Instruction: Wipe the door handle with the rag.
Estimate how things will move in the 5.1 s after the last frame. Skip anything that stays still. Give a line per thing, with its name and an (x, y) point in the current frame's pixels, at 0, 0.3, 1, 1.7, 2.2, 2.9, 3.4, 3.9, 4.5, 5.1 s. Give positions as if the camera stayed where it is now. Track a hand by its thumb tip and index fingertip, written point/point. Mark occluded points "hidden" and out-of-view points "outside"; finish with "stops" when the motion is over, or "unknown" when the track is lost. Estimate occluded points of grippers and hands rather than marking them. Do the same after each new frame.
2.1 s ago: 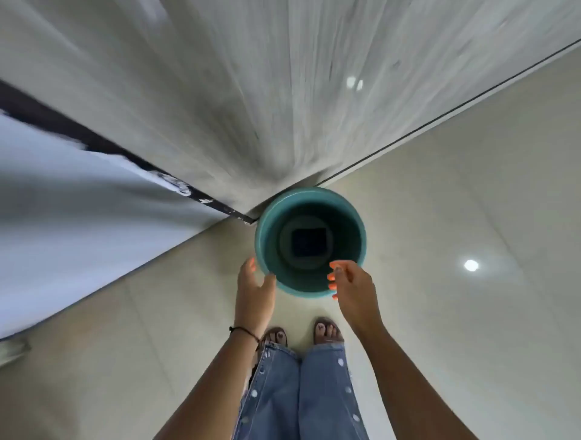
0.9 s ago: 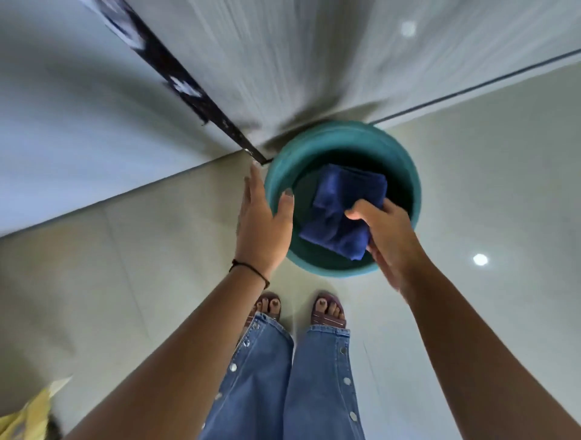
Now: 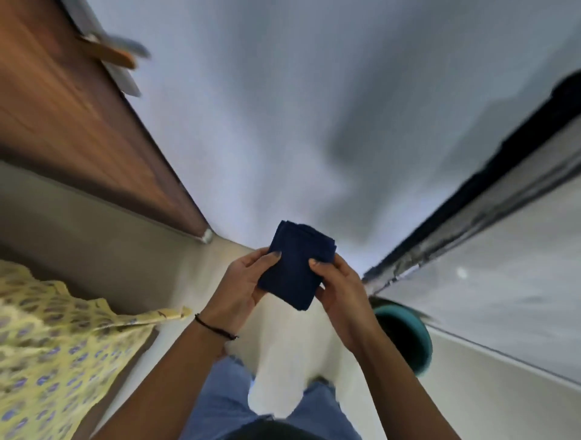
dark blue rag: (296, 264) (201, 202) (101, 12) (107, 43) (102, 38) (124, 50) (124, 51) (112, 46) (147, 73) (155, 81)
left hand: (277, 253)/(287, 251) (114, 176)/(121, 167) outside outside (33, 2)/outside (30, 0)/outside (33, 2)/outside outside outside outside
right hand: (311, 264)/(305, 249) (204, 189)/(196, 178) (84, 35)/outside (75, 38)/(86, 31) (75, 48)/(78, 39) (90, 47)/(107, 38) (95, 61)/(103, 38) (76, 54)/(87, 29) (126, 64)/(151, 61) (134, 74)/(151, 71)

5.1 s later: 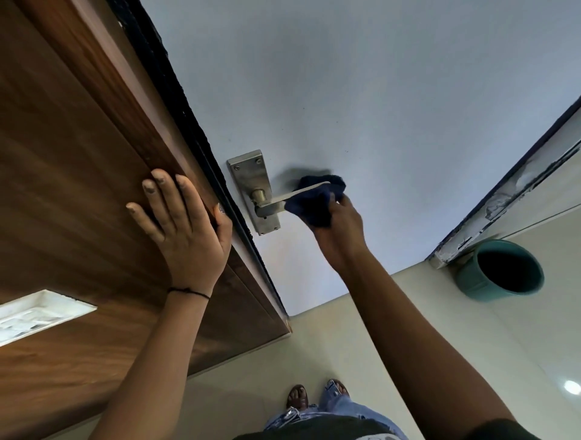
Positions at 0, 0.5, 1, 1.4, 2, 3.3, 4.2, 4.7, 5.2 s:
dark blue rag: (315, 200) (266, 217) (269, 208) (296, 194) (294, 198) (269, 203) (275, 225) (316, 233) outside
left hand: (209, 201)/(170, 174) (210, 201)/(171, 176) (215, 202)/(174, 176) (217, 204)/(177, 176) (215, 202)/(177, 176) (216, 202)/(177, 177) (215, 204)/(175, 176) (228, 209)/(187, 173) outside/(561, 238)
right hand: (323, 202)/(318, 192) (269, 221)/(257, 203) (269, 214)/(250, 200) (296, 191)/(286, 186) (300, 204)/(312, 156) (271, 225)/(262, 194) (276, 224)/(277, 213) (318, 236)/(328, 216) outside

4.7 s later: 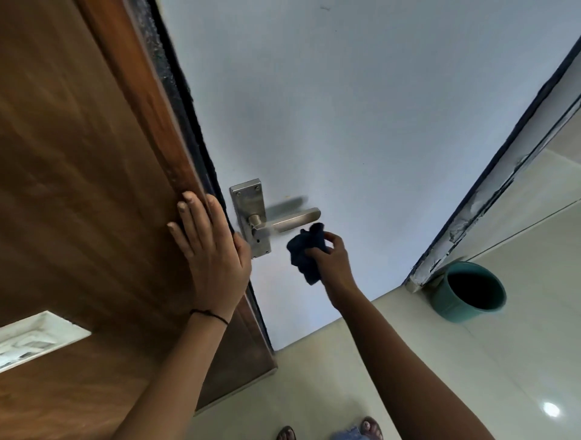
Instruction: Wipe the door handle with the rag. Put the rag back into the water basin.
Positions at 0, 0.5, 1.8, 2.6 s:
dark blue rag: (307, 251) (554, 270) (490, 276) (456, 299)
left hand: (231, 229)/(204, 194) (538, 247)/(506, 247) (489, 275)/(481, 273) (447, 304)/(440, 302)
right hand: (309, 253)/(316, 236) (571, 266)/(541, 258) (495, 277)/(497, 285) (467, 305)/(465, 306)

